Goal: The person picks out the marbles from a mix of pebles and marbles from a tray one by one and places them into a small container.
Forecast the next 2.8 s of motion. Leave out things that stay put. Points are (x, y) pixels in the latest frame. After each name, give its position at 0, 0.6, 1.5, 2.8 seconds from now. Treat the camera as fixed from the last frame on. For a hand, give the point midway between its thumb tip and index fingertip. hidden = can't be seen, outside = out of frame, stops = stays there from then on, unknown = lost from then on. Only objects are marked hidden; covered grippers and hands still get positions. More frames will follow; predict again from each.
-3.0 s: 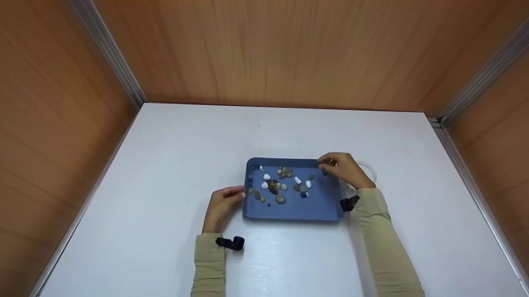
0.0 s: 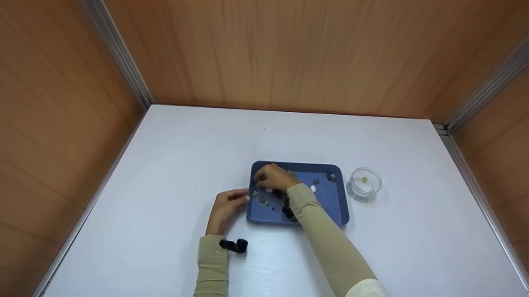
blue marble: hidden hidden (259, 180) (282, 176)
right hand: (251, 183) (252, 184) (256, 183) (277, 178)

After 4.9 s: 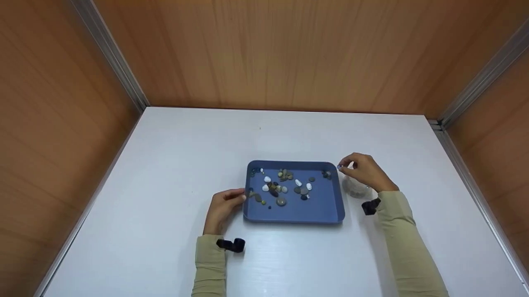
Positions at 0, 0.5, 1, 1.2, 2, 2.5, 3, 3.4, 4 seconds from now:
blue marble: (340, 167) (352, 168) (356, 169) (357, 169) (356, 174) (356, 174) (356, 174) hidden hidden
right hand: (336, 169) (349, 171) (352, 171) (353, 171) (353, 170) (352, 166) (344, 164) (338, 163) (322, 161)

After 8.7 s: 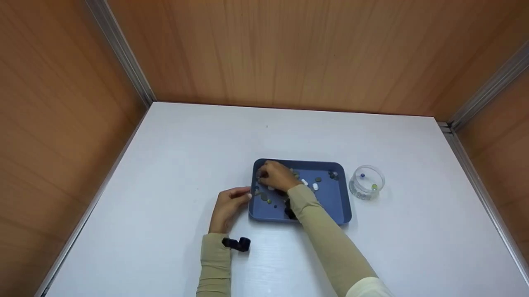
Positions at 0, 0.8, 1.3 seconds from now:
right hand: (255, 180) (262, 177) (268, 176)

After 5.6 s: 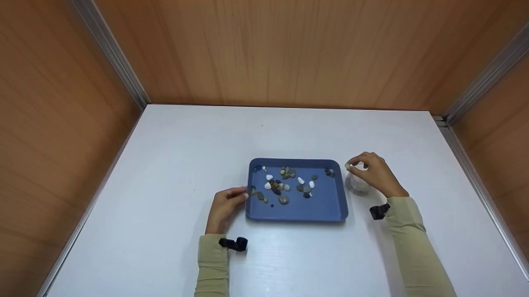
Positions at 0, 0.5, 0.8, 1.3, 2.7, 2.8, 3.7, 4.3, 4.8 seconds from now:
pale yellow-green marble: (348, 166) (356, 168) (359, 168) (363, 169) (364, 175) stops
right hand: (344, 167) (352, 169) (356, 170) (360, 171) (363, 169) (361, 168) (339, 161) (315, 158) (294, 160)

